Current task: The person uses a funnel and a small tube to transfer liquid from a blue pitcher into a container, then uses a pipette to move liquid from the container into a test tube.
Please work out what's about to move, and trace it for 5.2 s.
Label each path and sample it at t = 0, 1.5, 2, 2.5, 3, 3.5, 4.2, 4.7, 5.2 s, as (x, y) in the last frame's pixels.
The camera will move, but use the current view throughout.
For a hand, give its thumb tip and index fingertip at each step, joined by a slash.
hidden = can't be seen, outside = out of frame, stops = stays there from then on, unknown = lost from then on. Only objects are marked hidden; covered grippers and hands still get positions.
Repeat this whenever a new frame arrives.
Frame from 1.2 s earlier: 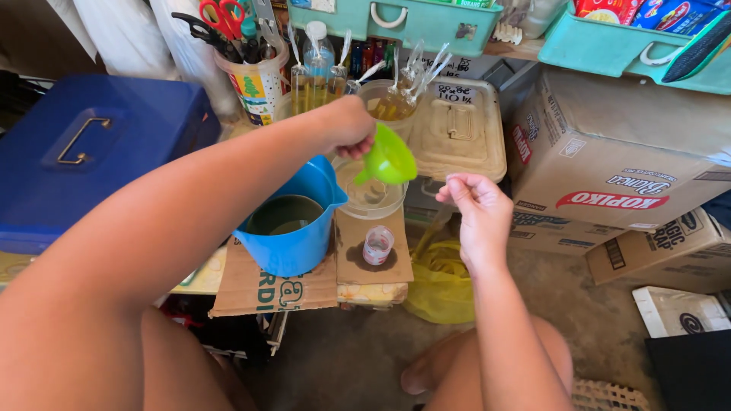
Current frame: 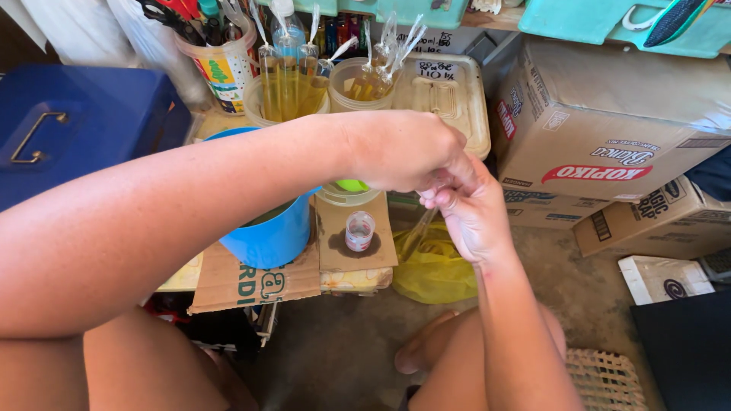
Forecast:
left hand: (437, 191)/(476, 196) (435, 191)/(425, 187) (449, 168)/(445, 185) (439, 139)/(435, 163) (443, 154)/(433, 161) (445, 156)/(444, 144) (433, 179)/(422, 176) (460, 171)/(453, 184) (458, 145)/(456, 165)
right hand: (441, 195)/(436, 161) (447, 181)/(435, 187) (457, 182)/(446, 188) (455, 188)/(444, 207) (459, 201)/(431, 192) (451, 189)/(437, 195) (461, 180)/(437, 186) (474, 183)/(458, 194) (475, 187)/(465, 213)

